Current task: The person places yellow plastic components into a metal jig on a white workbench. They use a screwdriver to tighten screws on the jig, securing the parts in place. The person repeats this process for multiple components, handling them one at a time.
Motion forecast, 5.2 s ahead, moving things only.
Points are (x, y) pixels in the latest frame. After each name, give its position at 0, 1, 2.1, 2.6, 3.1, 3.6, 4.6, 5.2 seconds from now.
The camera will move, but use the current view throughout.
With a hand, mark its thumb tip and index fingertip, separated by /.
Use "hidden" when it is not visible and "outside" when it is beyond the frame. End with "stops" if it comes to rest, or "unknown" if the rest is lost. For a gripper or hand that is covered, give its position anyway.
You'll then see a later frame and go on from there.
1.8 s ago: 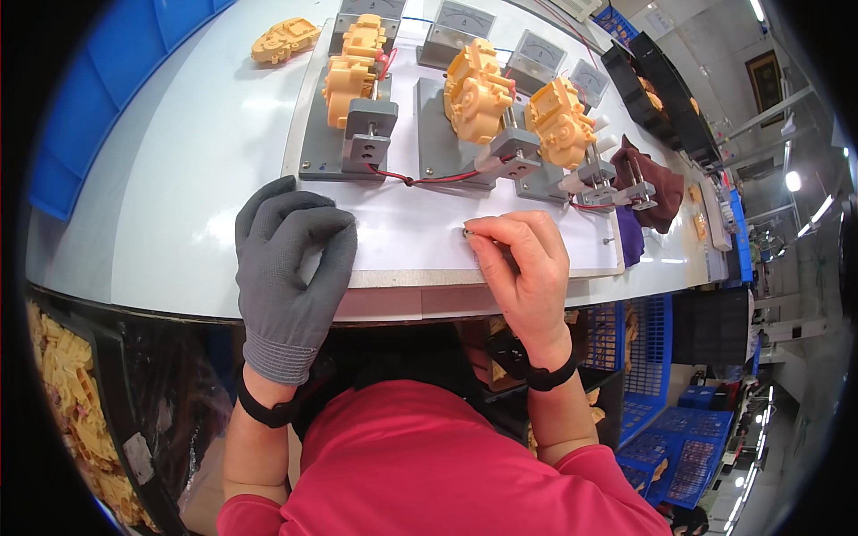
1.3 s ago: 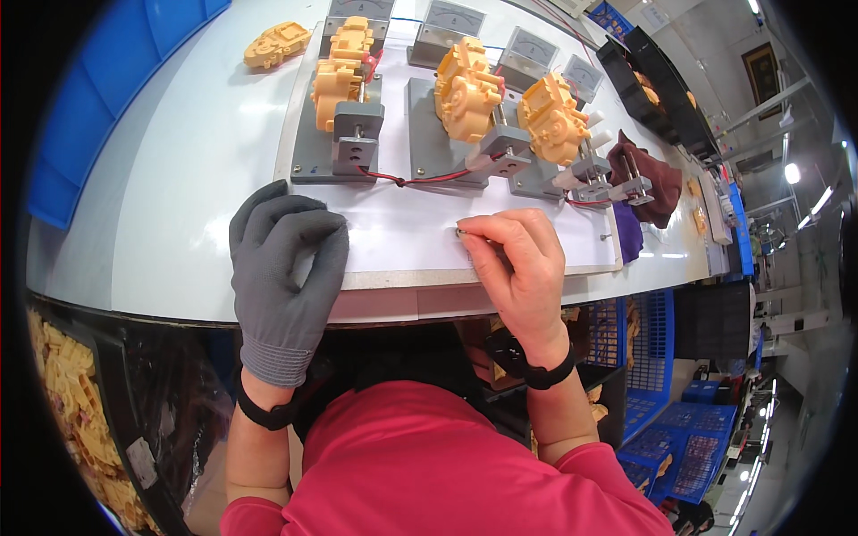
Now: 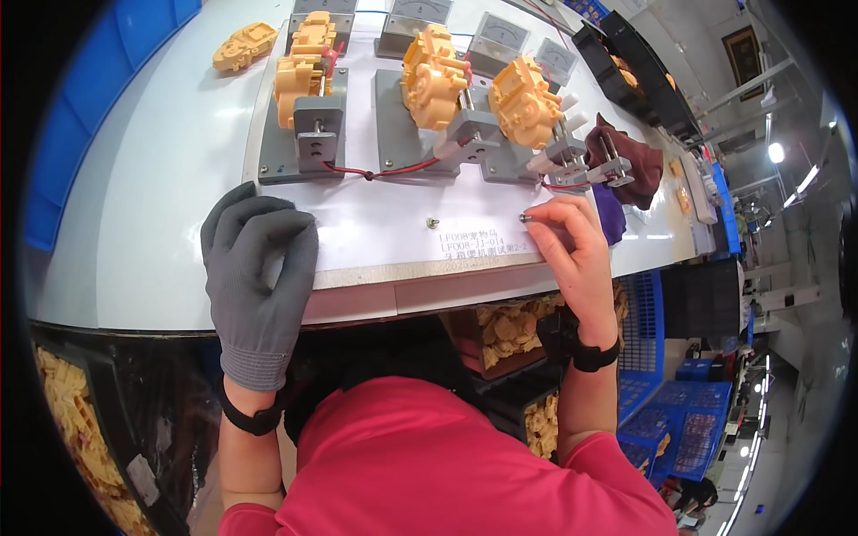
left hand: (300, 241)/(297, 224) (306, 240)/(304, 224) (311, 228)/(306, 220) (312, 229)/(305, 219) (306, 230)/(303, 218) (299, 236)/(296, 222) (299, 241)/(296, 224) (328, 228)/(319, 217)
right hand: (536, 227)/(538, 216) (529, 225)/(539, 206) (452, 221)/(448, 210) (448, 228)/(446, 211) (551, 220)/(549, 208) (529, 225)/(530, 216) (531, 227)/(532, 214) (560, 220)/(555, 212)

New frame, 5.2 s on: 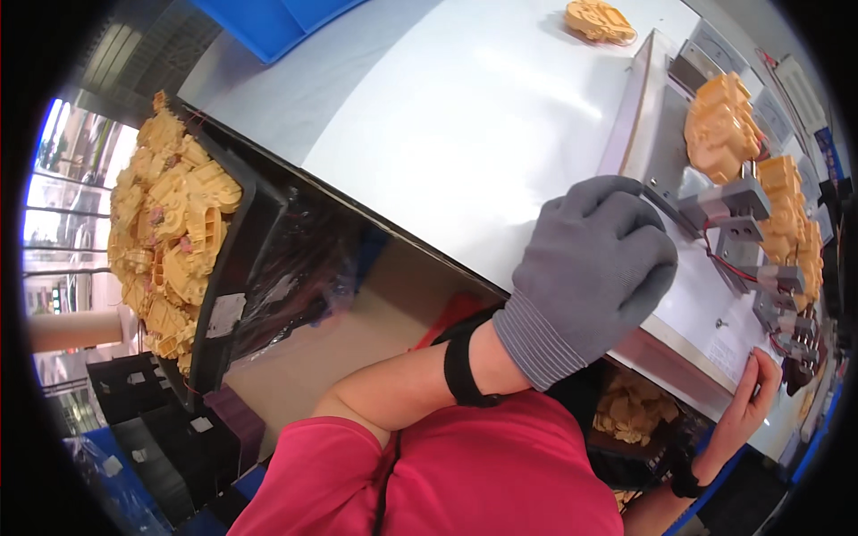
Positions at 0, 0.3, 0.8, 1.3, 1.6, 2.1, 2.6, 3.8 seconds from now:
left hand: (657, 266)/(663, 254) (658, 263)/(664, 253) (657, 266)/(656, 254) (649, 264)/(660, 253) (621, 257)/(636, 247) (612, 254)/(624, 244) (594, 238)/(599, 224) (583, 244)/(585, 214)
right hand: (755, 365)/(756, 356) (756, 365)/(755, 356) (756, 366)/(755, 357) (754, 367)/(754, 359) (743, 360)/(749, 352) (742, 361)/(748, 352) (765, 371)/(790, 356) (762, 349)/(806, 324)

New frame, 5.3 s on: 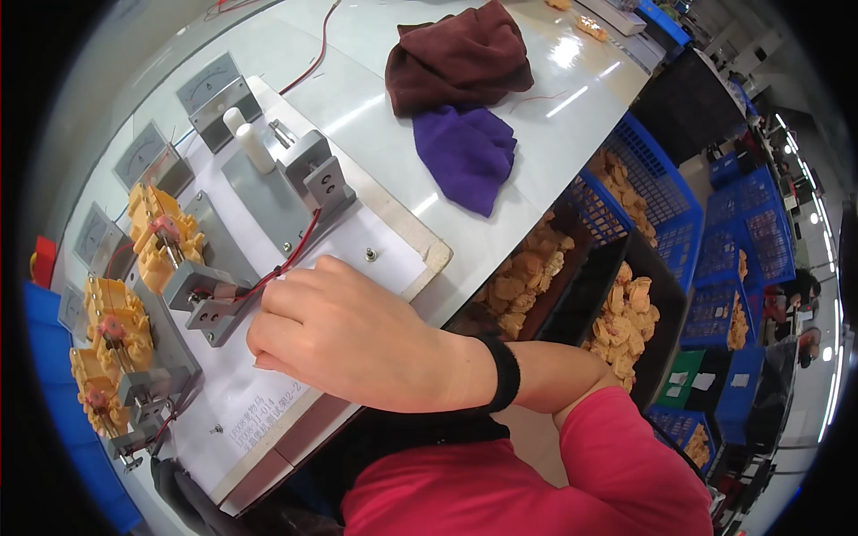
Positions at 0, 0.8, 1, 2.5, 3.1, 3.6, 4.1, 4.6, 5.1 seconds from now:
left hand: (180, 486)/(160, 457) (188, 477)/(177, 461) (188, 494)/(159, 477) unknown
right hand: (271, 353)/(286, 352) (280, 360)/(279, 349) (273, 354)/(263, 328) (278, 243)/(264, 205) (296, 222)/(281, 176) (275, 262)/(248, 202) (255, 410)/(238, 398) (250, 402)/(237, 399) (264, 402)/(243, 397)

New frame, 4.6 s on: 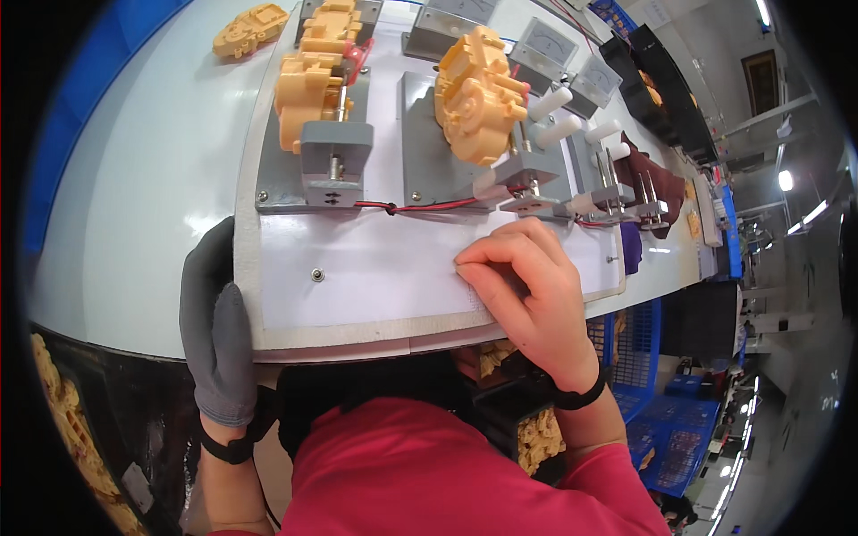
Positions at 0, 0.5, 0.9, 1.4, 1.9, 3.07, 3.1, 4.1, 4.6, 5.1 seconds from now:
left hand: (230, 292)/(230, 224) (232, 298)/(229, 230) (234, 296)/(229, 228) (235, 294)/(232, 227) (234, 297)/(229, 228) (187, 276)/(211, 214) (185, 274)/(209, 214) (197, 280)/(202, 226) (211, 290)/(216, 225) (208, 292)/(215, 225)
right hand: (471, 271)/(471, 260) (471, 280)/(474, 262) (469, 280)/(474, 261) (467, 278)/(475, 268) (460, 282)/(470, 270) (436, 285)/(466, 274) (436, 285)/(465, 274) (446, 282)/(472, 272) stops

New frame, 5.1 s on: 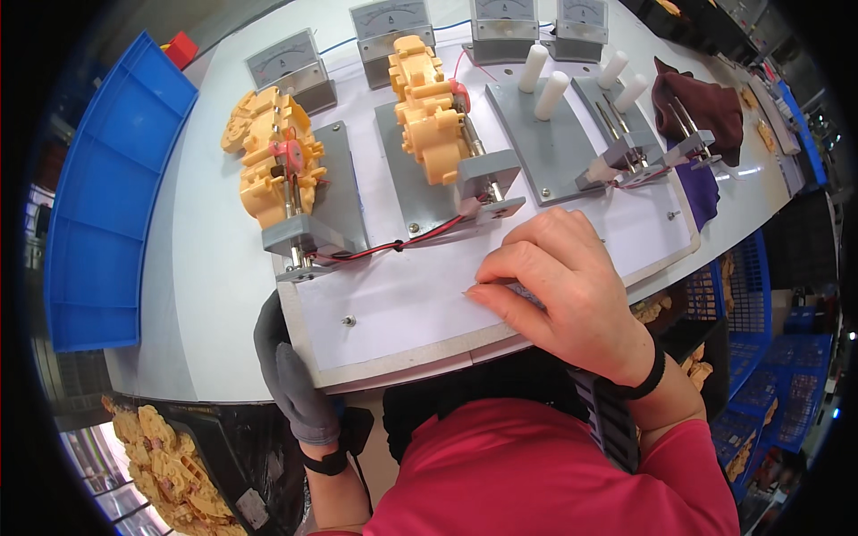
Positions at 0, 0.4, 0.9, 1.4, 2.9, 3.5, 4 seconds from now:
left hand: (279, 349)/(279, 292) (281, 348)/(280, 292) (289, 342)/(286, 289) (296, 341)/(287, 286) (334, 346)/(308, 287) (337, 331)/(301, 288) (334, 333)/(303, 284)
right hand: (481, 291)/(498, 280) (484, 288)/(500, 279) (488, 284)/(502, 272) (492, 276)/(503, 267) (529, 262)/(528, 252) (528, 264)/(531, 261) (529, 264)/(533, 258)

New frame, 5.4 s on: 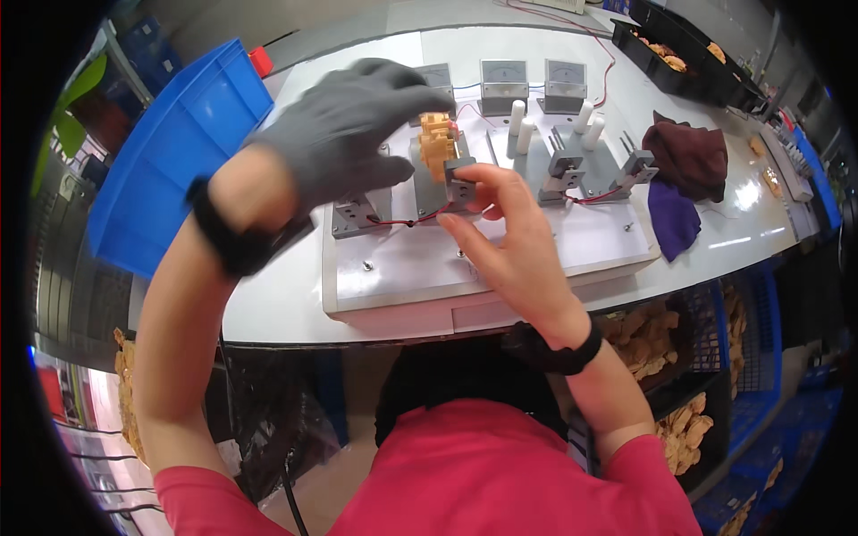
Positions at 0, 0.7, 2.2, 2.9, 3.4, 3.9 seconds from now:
yellow plastic gearbox: (437, 142) (475, 357) hidden hidden hidden hidden
left hand: (386, 162)/(428, 102) (451, 357)/(510, 297) (311, 289)/(304, 262) (330, 295)/(327, 271) (312, 294)/(312, 270) (302, 295)/(305, 264)
right hand: (458, 219)/(479, 176) (496, 383)/(571, 294) (417, 290)/(407, 264) (367, 279)/(378, 269) (377, 281)/(384, 273) (367, 279)/(377, 272)

